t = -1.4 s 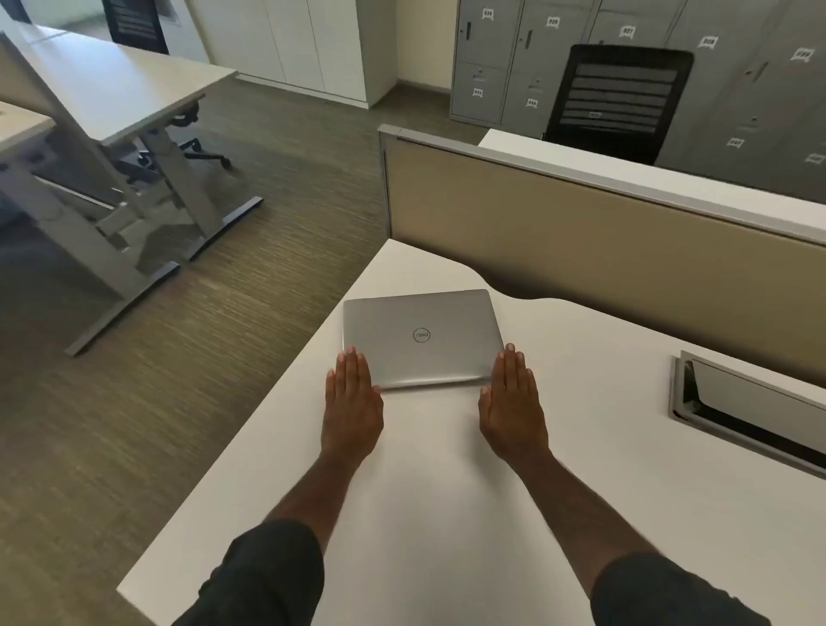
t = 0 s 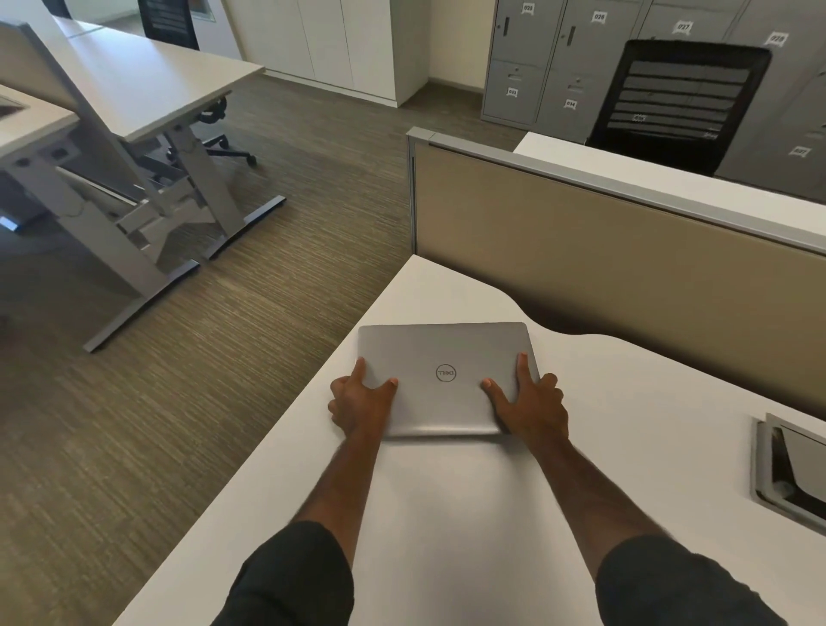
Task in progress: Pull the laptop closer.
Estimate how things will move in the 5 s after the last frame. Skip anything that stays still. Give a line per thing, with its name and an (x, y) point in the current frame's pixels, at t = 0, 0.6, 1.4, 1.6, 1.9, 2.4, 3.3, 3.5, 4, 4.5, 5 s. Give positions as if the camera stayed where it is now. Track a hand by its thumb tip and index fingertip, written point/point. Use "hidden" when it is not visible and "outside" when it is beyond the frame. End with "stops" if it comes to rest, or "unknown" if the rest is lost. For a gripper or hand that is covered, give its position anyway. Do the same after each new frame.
closed gray Dell laptop: (447, 374) (452, 392) (473, 502) (486, 549) (502, 612) outside outside outside outside outside outside
left hand: (393, 379)/(359, 360) (398, 395)/(365, 373) (407, 507)/(364, 471) (416, 552)/(369, 510) (426, 614)/(375, 562) outside outside outside outside outside outside
right hand: (485, 379)/(524, 355) (495, 397)/(532, 372) (526, 510)/(572, 471) (544, 556)/(592, 511) (565, 623)/(614, 569) outside outside outside outside outside outside

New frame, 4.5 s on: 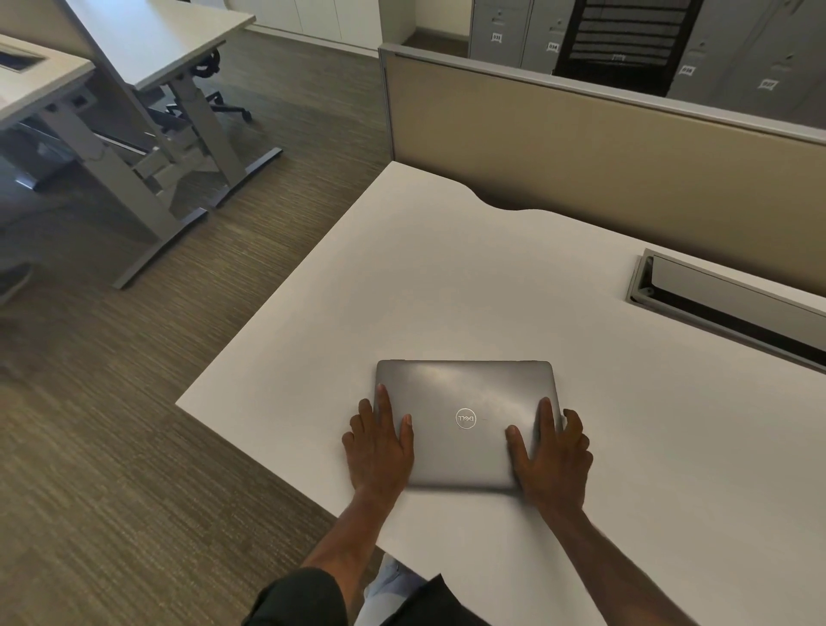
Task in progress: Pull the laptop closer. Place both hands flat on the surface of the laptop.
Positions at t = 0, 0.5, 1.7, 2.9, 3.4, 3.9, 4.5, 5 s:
closed gray Dell laptop: (466, 419) (467, 419) (473, 421) (507, 433) stops
left hand: (403, 420)/(376, 393) (406, 410)/(378, 382) (428, 394)/(393, 363) (469, 390)/(447, 350) (469, 392)/(451, 351) (471, 395)/(453, 353) (479, 388)/(472, 351) (503, 402)/(499, 365)
right hand: (514, 432)/(547, 411) (513, 419)/(547, 397) (513, 415)/(561, 399) (549, 442)/(607, 445) (552, 444)/(607, 447) (555, 446)/(609, 450) (555, 440)/(596, 427) (536, 430)/(563, 410)

